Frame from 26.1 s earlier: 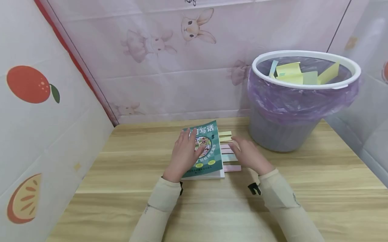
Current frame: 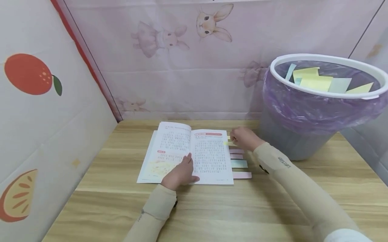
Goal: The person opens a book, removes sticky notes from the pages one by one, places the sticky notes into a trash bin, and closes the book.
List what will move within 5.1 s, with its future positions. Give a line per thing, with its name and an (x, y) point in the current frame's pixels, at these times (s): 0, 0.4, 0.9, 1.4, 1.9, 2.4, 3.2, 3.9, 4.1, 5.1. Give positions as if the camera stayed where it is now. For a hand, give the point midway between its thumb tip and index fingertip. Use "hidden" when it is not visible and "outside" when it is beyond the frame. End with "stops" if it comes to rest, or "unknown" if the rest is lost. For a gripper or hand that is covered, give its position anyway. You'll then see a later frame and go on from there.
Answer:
yellow sticky tab: (229, 143) (228, 144) (227, 144) (227, 142) (253, 122) (309, 81) hidden hidden hidden hidden
right hand: (231, 142) (228, 144) (227, 144) (226, 140) (231, 129) (307, 85) unknown

